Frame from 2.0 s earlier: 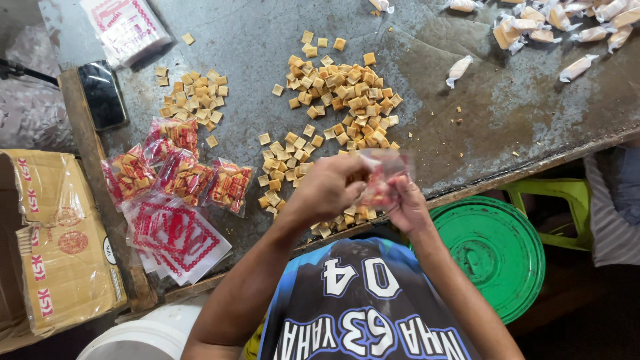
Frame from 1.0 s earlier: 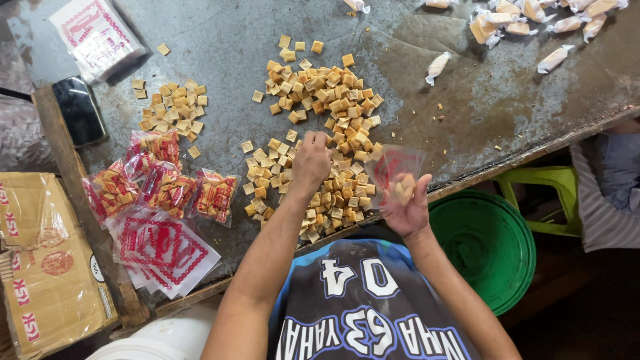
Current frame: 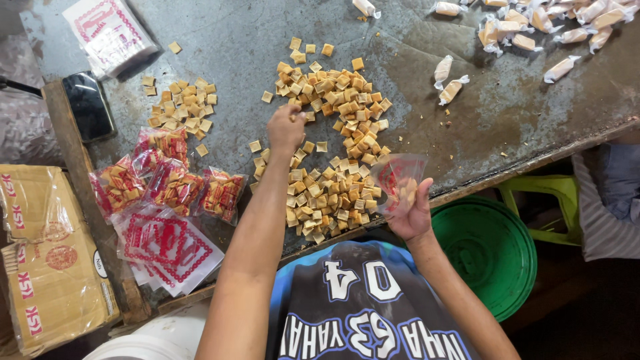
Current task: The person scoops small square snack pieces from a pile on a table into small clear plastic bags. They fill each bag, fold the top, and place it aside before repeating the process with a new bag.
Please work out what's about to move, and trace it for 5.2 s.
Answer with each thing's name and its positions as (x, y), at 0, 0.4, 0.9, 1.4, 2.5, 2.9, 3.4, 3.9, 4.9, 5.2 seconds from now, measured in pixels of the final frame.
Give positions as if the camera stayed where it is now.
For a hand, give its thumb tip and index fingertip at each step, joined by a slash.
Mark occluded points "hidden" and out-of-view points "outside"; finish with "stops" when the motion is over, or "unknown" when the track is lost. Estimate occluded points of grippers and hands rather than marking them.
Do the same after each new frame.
clear plastic snack bag with red print: (399, 184) (397, 184) (396, 186) (391, 185) (377, 178) (357, 178) (348, 183) (373, 183) (426, 199) (415, 193)
handful of square crackers: hidden hidden hidden (300, 135) (294, 158) hidden hidden hidden hidden hidden
left hand: (306, 116)/(302, 111) (289, 125)/(290, 120) (331, 119)/(326, 110) (298, 117)/(300, 111) (288, 143)/(295, 141) (341, 185)/(348, 176) (325, 189)/(328, 177) (372, 179)/(380, 168) (353, 129)/(355, 105) (319, 152)/(313, 137)
right hand: (429, 181)/(398, 172) (425, 179)/(397, 177) (425, 183)/(394, 176) (420, 181)/(394, 177) (410, 168)/(379, 171) (393, 168)/(363, 172) (379, 175)/(355, 175) (396, 175)/(368, 174) (439, 180)/(407, 174) (419, 176)/(393, 171)

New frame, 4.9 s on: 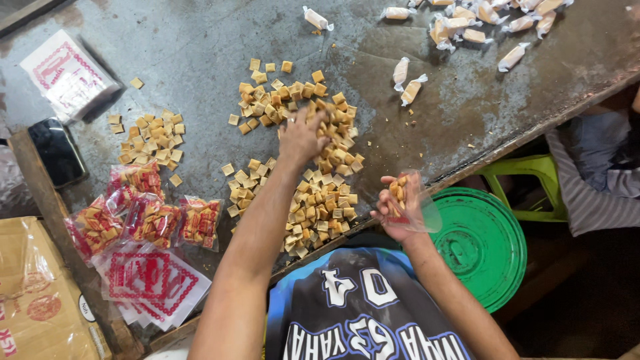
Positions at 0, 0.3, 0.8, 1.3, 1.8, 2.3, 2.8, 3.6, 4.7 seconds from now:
clear plastic snack bag with red print: (406, 200) (394, 195) (377, 196) (379, 198) (383, 194) (386, 195) (380, 200) (382, 194) (369, 200)
left hand: (326, 140)/(325, 116) (295, 167)/(288, 153) (274, 183)/(270, 174) (305, 170)/(296, 160) (265, 171)/(264, 168) (251, 170)/(253, 170) (286, 172)/(283, 163) (292, 192)/(288, 186) (288, 168)/(282, 164)
right hand: (415, 179)/(384, 178) (396, 178)/(370, 176) (380, 179)/(352, 181) (385, 182)/(355, 185) (390, 178)/(360, 183) (390, 180)/(361, 183) (387, 184)/(357, 187) (388, 178)/(358, 184) (381, 180)/(355, 199)

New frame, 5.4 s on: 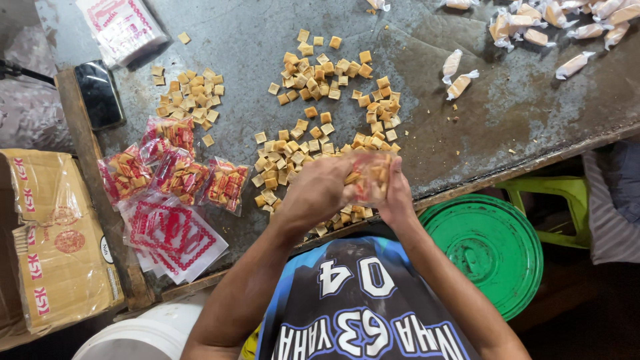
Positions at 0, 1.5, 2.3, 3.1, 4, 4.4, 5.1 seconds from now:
clear plastic snack bag with red print: (368, 179) (388, 193) (381, 187) (376, 188) (389, 186) (372, 178) (407, 188)
left hand: (360, 187)/(358, 175) (334, 122)/(330, 114) (292, 137)/(291, 130) (288, 150)/(286, 140) (299, 149)/(297, 142) (304, 143)/(309, 133) (358, 122)/(358, 117)
right hand: (399, 160)/(375, 160) (411, 183)/(392, 178) (399, 175)/(376, 175) (402, 180)/(377, 179) (414, 178)/(389, 180) (400, 170)/(378, 166) (421, 187)/(387, 182)

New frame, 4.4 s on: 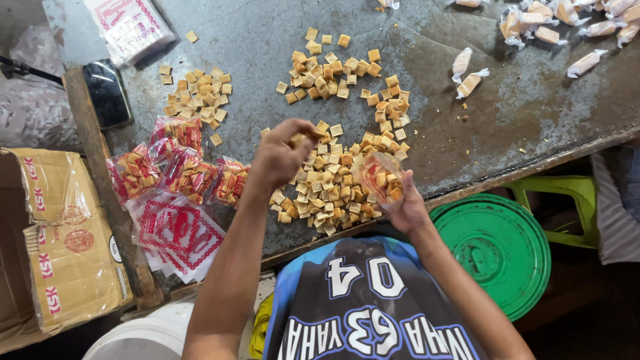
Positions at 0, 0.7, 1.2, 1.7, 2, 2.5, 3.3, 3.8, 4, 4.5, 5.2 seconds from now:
clear plastic snack bag with red print: (381, 178) (415, 187) (427, 187) (409, 182) (410, 185) (409, 186) (412, 183) (383, 177) (394, 176) (399, 177) (394, 186)
left hand: (314, 144)/(319, 133) (369, 123)/(369, 117) (354, 156)/(353, 148) (353, 156)/(353, 146) (348, 152)/(347, 145) (338, 168)/(334, 164) (370, 155)/(368, 149) (364, 163)/(372, 158) (336, 125)/(334, 123) (346, 142)/(344, 139) (403, 172)/(421, 167)
right hand: (409, 170)/(386, 166) (429, 187)/(395, 182) (443, 191)/(412, 187) (427, 182)/(396, 183) (428, 185)/(394, 184) (426, 186)/(394, 183) (435, 185)/(415, 177) (410, 177)/(400, 164) (422, 182)/(402, 171) (424, 182)/(402, 172) (406, 176)/(390, 163)

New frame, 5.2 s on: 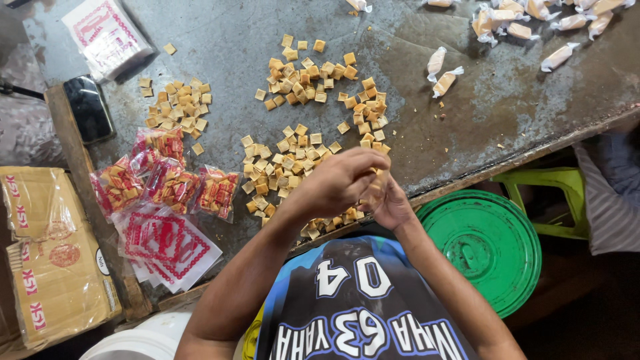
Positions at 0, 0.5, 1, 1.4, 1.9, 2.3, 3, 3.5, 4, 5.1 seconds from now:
clear plastic snack bag with red print: (373, 188) (377, 209) (355, 172) (368, 172) (402, 186) (389, 197) (370, 201) (377, 204) (383, 200) (369, 200)
left hand: (375, 175)/(393, 168) (354, 207)/(375, 174) (329, 157)/(343, 156) (354, 166)/(352, 146) (359, 117)/(364, 105) (341, 131)/(339, 125) (331, 124)/(331, 121) (348, 104)/(347, 100) (341, 112)/(334, 104) (359, 131)/(356, 129)
right hand: (388, 177)/(373, 165) (375, 184)/(349, 193) (367, 180)/(362, 167) (363, 201)/(364, 177) (391, 207)/(394, 190) (382, 220)/(385, 203) (365, 220)/(365, 211) (373, 223)/(377, 201) (379, 217)/(383, 198) (364, 217)/(368, 206)

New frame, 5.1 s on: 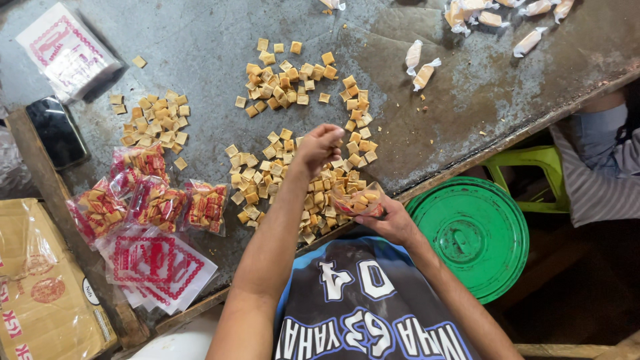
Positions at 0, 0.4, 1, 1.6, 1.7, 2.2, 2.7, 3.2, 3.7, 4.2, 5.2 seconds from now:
clear plastic snack bag with red print: (358, 201) (366, 198) (356, 193) (344, 190) (339, 194) (330, 201) (354, 182) (351, 184) (337, 185) (336, 180) (326, 177)
handful of square crackers: (334, 150) (323, 152) (306, 154) hidden hidden hidden hidden hidden hidden hidden hidden
left hand: (342, 132)/(339, 131) (360, 140)/(349, 138) (300, 135)/(308, 130) (338, 188)/(340, 188) (327, 200)/(327, 196) (323, 202)/(330, 186) (291, 126)/(292, 122) (289, 136)/(287, 131) (331, 186)/(341, 173) (332, 155)/(337, 165) (314, 165)/(320, 164)
right hand: (355, 218)/(358, 207) (363, 215)/(366, 204) (354, 211)/(359, 196) (336, 209)/(342, 191) (331, 211)/(332, 183) (326, 220)/(322, 189) (352, 206)/(353, 178) (352, 207)/(357, 178) (338, 206)/(342, 175) (339, 184)/(327, 162) (344, 163)/(336, 162)

